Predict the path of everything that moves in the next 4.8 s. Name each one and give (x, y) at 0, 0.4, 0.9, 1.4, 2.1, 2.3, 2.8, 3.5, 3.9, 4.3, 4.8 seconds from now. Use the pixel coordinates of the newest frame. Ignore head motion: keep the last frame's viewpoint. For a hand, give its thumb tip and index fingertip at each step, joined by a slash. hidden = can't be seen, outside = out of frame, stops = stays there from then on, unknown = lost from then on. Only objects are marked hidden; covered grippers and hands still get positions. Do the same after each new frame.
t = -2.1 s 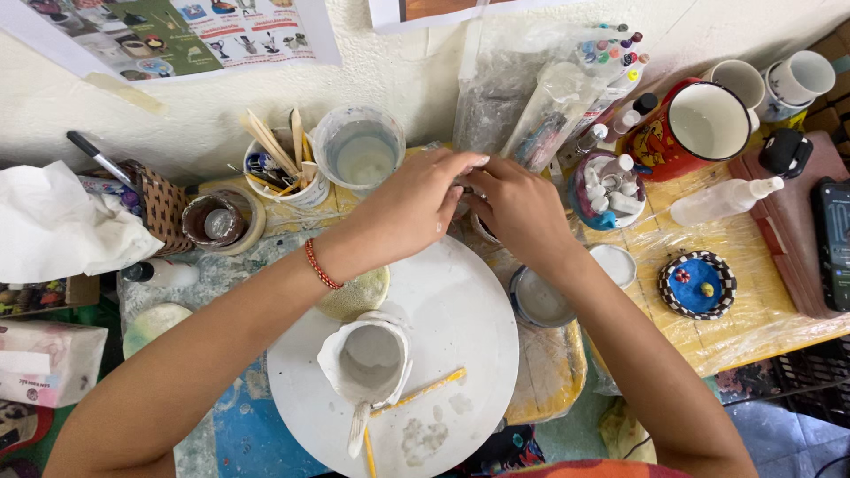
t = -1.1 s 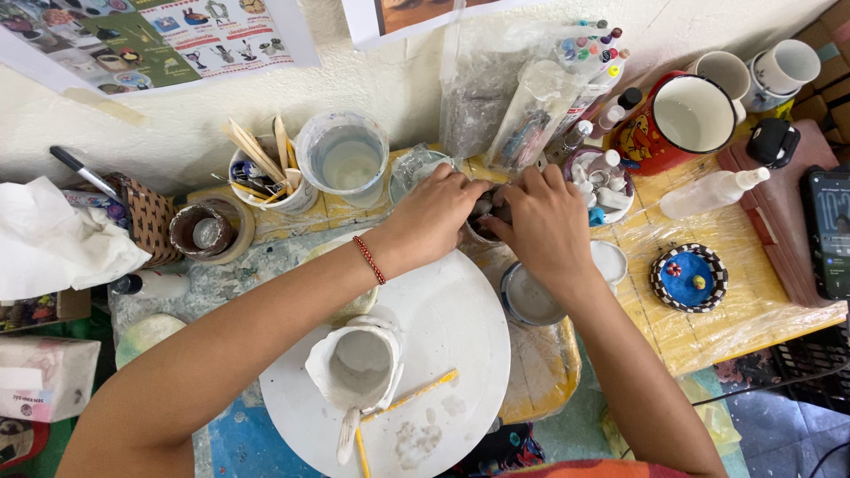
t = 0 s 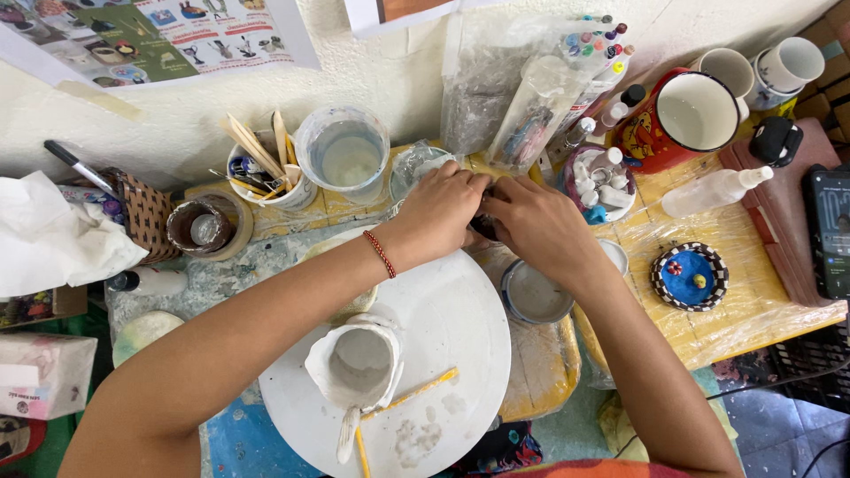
yellow plastic sculpting tool: (363, 453) (363, 453) (363, 453) (363, 453) (363, 453) (363, 453) (363, 453) (363, 453) (363, 453) (470, 447) (433, 433)
lump of gray clay: hidden hidden hidden (512, 215) (567, 326) (560, 374) outside outside outside outside outside
left hand: (478, 242)/(483, 184) (481, 249)/(512, 162) (479, 247)/(504, 159) (495, 249)/(511, 147) outside/(557, 457) outside outside outside outside outside outside
right hand: (495, 227)/(486, 210) (491, 227)/(493, 220) (491, 218)/(499, 192) (510, 225)/(508, 203) (575, 334)/(574, 315) (578, 388)/(565, 368) outside/(512, 463) outside outside outside (441, 476)/(428, 456)

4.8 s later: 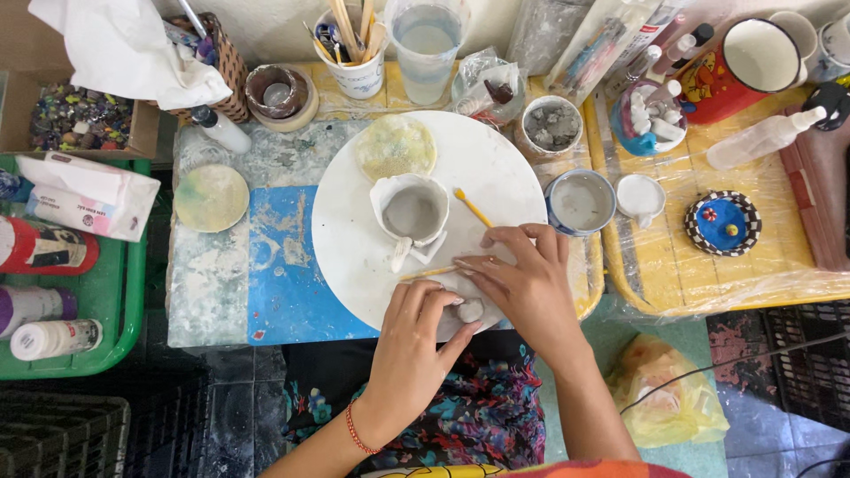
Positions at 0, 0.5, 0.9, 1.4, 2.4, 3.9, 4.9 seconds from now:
clay-smeared yellow sculpting tool: (441, 271) (575, 298) (550, 284) (529, 285) (504, 293) hidden (525, 274)
lump of gray clay: (469, 311) (466, 302) (460, 299) (452, 296) (445, 299) (482, 286) (489, 288)
left hand: (474, 328)/(453, 301) (471, 308)/(454, 294) (455, 297)/(452, 273) (461, 306)/(446, 278) (460, 299)/(451, 276) (458, 305)/(455, 271) (461, 303)/(460, 270)
right hand: (470, 279)/(464, 258) (552, 295)/(555, 288) (531, 289)/(524, 265) (570, 275)/(528, 299) (523, 286)/(498, 295) (507, 286)/(525, 281) (500, 282)/(501, 263)

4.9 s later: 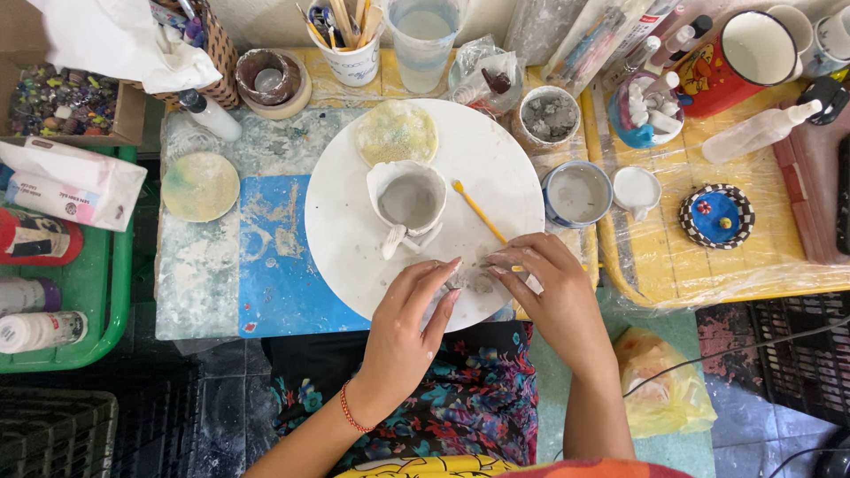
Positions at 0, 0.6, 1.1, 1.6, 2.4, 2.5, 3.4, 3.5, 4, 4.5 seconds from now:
clay-smeared yellow sculpting tool: (519, 268) (507, 290) (503, 254) (498, 222) (493, 206) stops
left hand: (455, 297)/(455, 264) (466, 305)/(467, 258) (482, 299)/(490, 252) (488, 300)/(488, 261) (478, 300)/(474, 272) (485, 306)/(476, 269) (391, 287)/(461, 262) (389, 300)/(449, 268) (418, 327)/(472, 301) (410, 334)/(491, 294)
right hand: (495, 276)/(496, 256) (476, 299)/(484, 270) (601, 130)/(594, 113) (517, 227)/(513, 224) (585, 199)/(597, 191) (584, 200)/(597, 185) (455, 355)/(455, 329) (466, 334)/(470, 310) (461, 311)/(466, 288) (458, 314)/(468, 302)

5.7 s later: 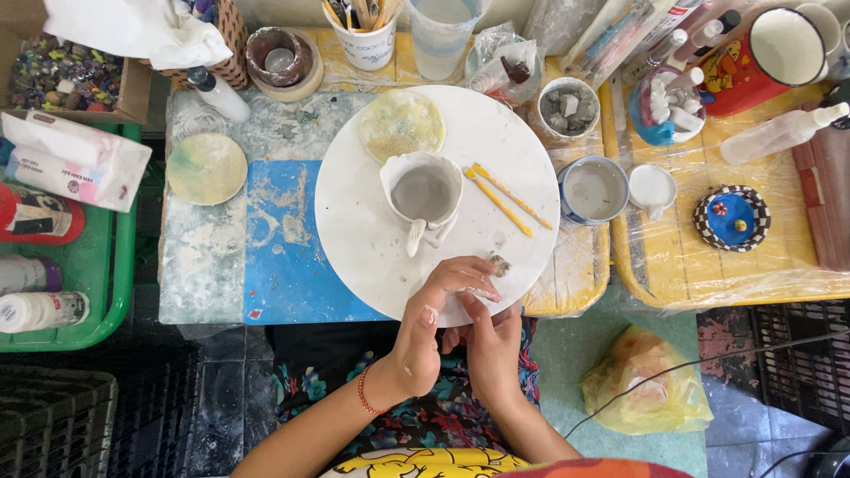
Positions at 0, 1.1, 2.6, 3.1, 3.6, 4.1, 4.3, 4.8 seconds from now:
clay-smeared yellow sculpting tool: (513, 197) (513, 197) (513, 197) (513, 197) (513, 197) (510, 196) (523, 190) (560, 221)
left hand: (424, 307)/(486, 291) (442, 292)/(493, 279) (447, 292)/(493, 280) (454, 318)/(496, 294) (458, 327)/(462, 305) (457, 330)/(458, 289) (459, 328)/(457, 286) (460, 334)/(460, 278)
right hand: (471, 295)/(475, 286) (465, 292)/(473, 283) (482, 291)/(475, 280) (542, 287)/(571, 265) (515, 217)/(530, 205) (527, 213)/(536, 201) (544, 207)/(551, 197) (587, 240)/(580, 220)

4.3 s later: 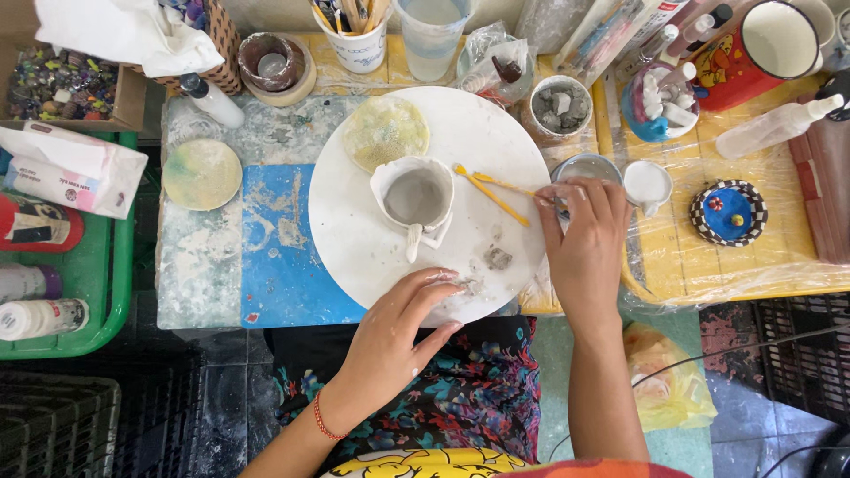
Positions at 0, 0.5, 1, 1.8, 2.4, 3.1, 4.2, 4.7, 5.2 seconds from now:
clay-smeared yellow sculpting tool: (518, 189) (555, 218) (485, 341) (515, 307) (529, 288) (512, 292) stops
left hand: (456, 327)/(453, 285) (457, 333)/(456, 277) (458, 333)/(467, 269) (466, 332)/(467, 276) (455, 333)/(461, 256) (455, 333)/(461, 257) (445, 327)/(468, 268) (446, 330)/(468, 269) (444, 331)/(475, 276)
right hand: (539, 204)/(546, 195) (583, 237)/(575, 217) (496, 352)/(498, 342) (528, 319)/(533, 308) (537, 299)/(534, 283) (519, 305)/(520, 295) (523, 310)/(521, 297) (527, 308)/(529, 300) (517, 310)/(511, 294)

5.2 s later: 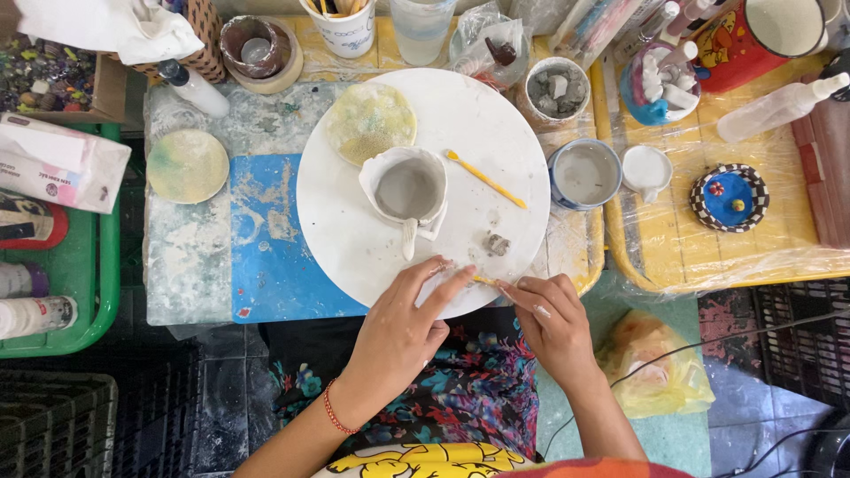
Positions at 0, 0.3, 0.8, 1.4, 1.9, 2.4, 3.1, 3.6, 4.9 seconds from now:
clay-smeared yellow sculpting tool: (510, 287) (506, 284) (621, 245) (610, 207) (516, 285) (516, 276) (520, 278) (515, 283) (535, 281)
left hand: (439, 324)/(470, 269) (447, 328)/(477, 283) (447, 323)/(480, 275) (462, 326)/(468, 259) (464, 325)/(468, 250) (464, 325)/(468, 250) (464, 324)/(468, 253) (442, 307)/(470, 252) (437, 315)/(464, 250)
right hand: (514, 302)/(507, 286) (517, 300)/(514, 288) (631, 258)/(637, 259) (614, 213)/(620, 207) (533, 300)/(533, 289) (527, 291)/(530, 279) (523, 287)/(523, 274) (516, 290)/(513, 276) (542, 286)/(533, 273)

